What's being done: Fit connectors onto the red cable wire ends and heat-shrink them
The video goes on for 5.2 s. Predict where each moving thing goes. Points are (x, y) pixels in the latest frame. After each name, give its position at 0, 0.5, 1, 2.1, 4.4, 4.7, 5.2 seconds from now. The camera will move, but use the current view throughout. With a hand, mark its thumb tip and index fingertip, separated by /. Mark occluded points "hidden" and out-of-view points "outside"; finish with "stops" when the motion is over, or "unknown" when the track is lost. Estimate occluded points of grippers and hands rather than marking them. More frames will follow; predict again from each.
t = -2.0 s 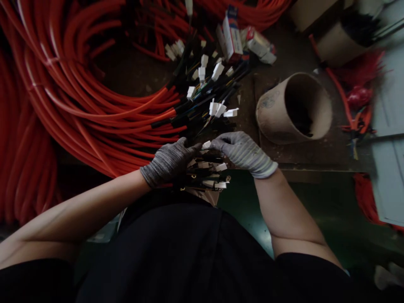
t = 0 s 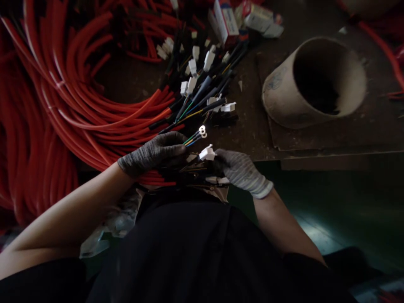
red cable with white connector: (188, 143) (189, 146) (192, 149) (191, 152) (193, 150) (194, 152) (196, 155)
handful of black heat-shrink sleeves: (220, 160) (220, 147) (218, 140) (216, 149) hidden hidden hidden
handful of black heat-shrink sleeves: hidden hidden hidden hidden (296, 78) (223, 136) (221, 137)
left hand: (190, 150)/(187, 149) (191, 152)/(190, 151) (193, 154)/(191, 152) (195, 157)/(190, 155) (193, 154)/(193, 154) (191, 156)/(193, 151) (191, 158)/(191, 154)
right hand: (213, 158)/(210, 157) (212, 145)/(211, 144) (208, 146)/(212, 149) (211, 149)/(215, 154) (280, 83)/(272, 90) (213, 140)/(216, 143) (210, 139)/(216, 144)

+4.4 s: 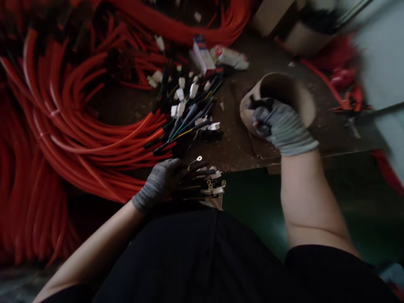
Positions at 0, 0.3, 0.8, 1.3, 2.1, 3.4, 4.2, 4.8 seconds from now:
handful of black heat-shrink sleeves: (260, 105) (211, 152) (210, 153) (201, 158) (221, 158) (225, 163) (226, 161) (220, 165)
left hand: (186, 170)/(186, 169) (184, 171)/(186, 167) (185, 174)/(184, 170) (183, 173)/(182, 171) (187, 182)/(185, 177) (197, 173)/(195, 171) stops
right hand: (249, 109)/(245, 113) (203, 156)/(206, 158) (201, 156)/(206, 159) (196, 158)/(202, 163) (216, 160)/(219, 160) (214, 167)/(215, 170) (211, 168)/(215, 171) (207, 171)/(212, 174)

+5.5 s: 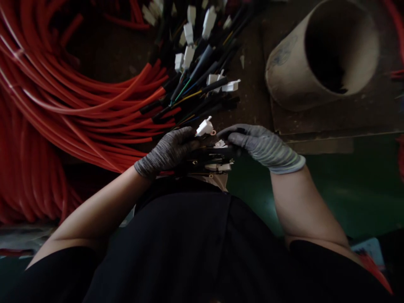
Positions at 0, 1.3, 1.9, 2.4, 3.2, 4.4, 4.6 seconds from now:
red cable with white connector: (197, 136) (199, 139) (199, 139) (198, 139) (197, 124) (196, 82) (199, 91)
red cable with white connector: hidden hidden hidden hidden (199, 152) (206, 100) (214, 113)
handful of black heat-shrink sleeves: (229, 135) (227, 127) (228, 130) (226, 127) (230, 133) (260, 93) (265, 87)
left hand: (200, 144)/(198, 145) (201, 145)/(198, 147) (200, 144)/(199, 147) (201, 145)/(198, 146) (178, 153)/(177, 147) (184, 109)/(189, 107) (217, 124)/(217, 123)
right hand: (224, 137)/(218, 135) (216, 133)/(217, 133) (213, 131)/(218, 134) (209, 136)/(211, 137) (226, 134)/(223, 137) unknown

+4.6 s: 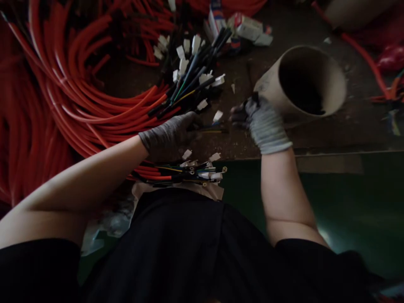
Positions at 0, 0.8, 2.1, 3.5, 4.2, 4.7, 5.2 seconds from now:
red cable with white connector: (205, 127) (206, 139) (208, 143) (204, 134) (200, 133) (202, 136) (201, 137)
handful of black heat-shrink sleeves: (247, 108) (234, 139) (234, 137) hidden hidden hidden hidden
handful of black heat-shrink sleeves: hidden hidden hidden hidden (310, 70) (236, 115) (229, 125)
left hand: (207, 135)/(208, 135) (212, 146)/(206, 144) (211, 149)/(207, 148) (211, 136)/(208, 137) (212, 143)/(213, 142) (209, 148)/(208, 142) (211, 149)/(207, 142)
right hand: (239, 98)/(233, 106) (227, 139)/(226, 143) (224, 135)/(228, 144) unknown

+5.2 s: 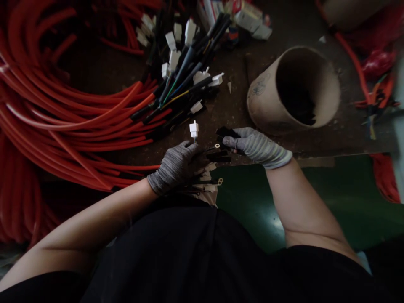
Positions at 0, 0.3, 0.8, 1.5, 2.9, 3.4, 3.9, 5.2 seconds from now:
red cable with white connector: (196, 146) (198, 148) (192, 119) (195, 117) (185, 110) (189, 112) stops
red cable with white connector: hidden hidden hidden hidden hidden (170, 178) (170, 149) (165, 154)
handful of black heat-shrink sleeves: (227, 135) (215, 143) (247, 122) hidden hidden hidden (209, 145) (198, 143)
left hand: (207, 159)/(202, 151) (205, 162)/(201, 152) (195, 135)/(203, 125) (222, 147)/(226, 131) (174, 145)/(166, 139) (165, 180)/(168, 170) (176, 158)/(175, 150) (170, 160)/(172, 154)
right hand: (220, 140)/(227, 147) (212, 148)/(215, 152) (237, 118)/(238, 124) (200, 154)/(197, 146) (197, 118)/(194, 109) (199, 118)/(192, 110) (200, 146)/(199, 147) (189, 150)/(192, 148)

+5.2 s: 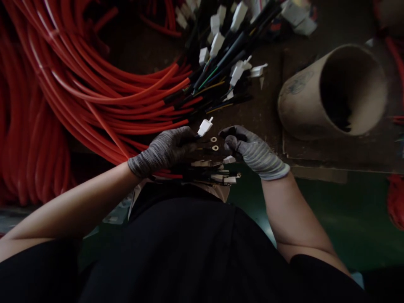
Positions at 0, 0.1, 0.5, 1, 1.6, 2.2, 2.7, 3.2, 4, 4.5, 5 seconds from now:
red cable with white connector: (198, 139) (197, 139) (196, 139) (199, 142) (199, 141) (199, 142) (198, 143) (197, 115) (198, 124) stops
handful of black heat-shrink sleeves: (230, 133) (233, 137) (232, 136) (222, 144) (233, 130) (230, 130) (221, 134) (251, 133) (278, 143) (265, 152) (260, 151)
left hand: (199, 146)/(199, 141) (200, 148)/(197, 142) (197, 146)/(194, 140) (200, 148)/(195, 143) (199, 150)/(196, 144) (199, 148)/(196, 144) (199, 151)/(196, 145) (190, 122)/(191, 112) (238, 156)/(236, 155) (234, 151)/(232, 151) (238, 152)/(233, 150)
right hand: (222, 139)/(220, 138) (222, 143)/(223, 141) (220, 142)/(221, 143) (208, 147)/(207, 147) (214, 137)/(219, 142) (215, 137)/(219, 143) (206, 140)/(213, 147) (248, 120)/(249, 119) (269, 145)/(268, 141) (256, 153)/(252, 153) (251, 152)/(248, 151)

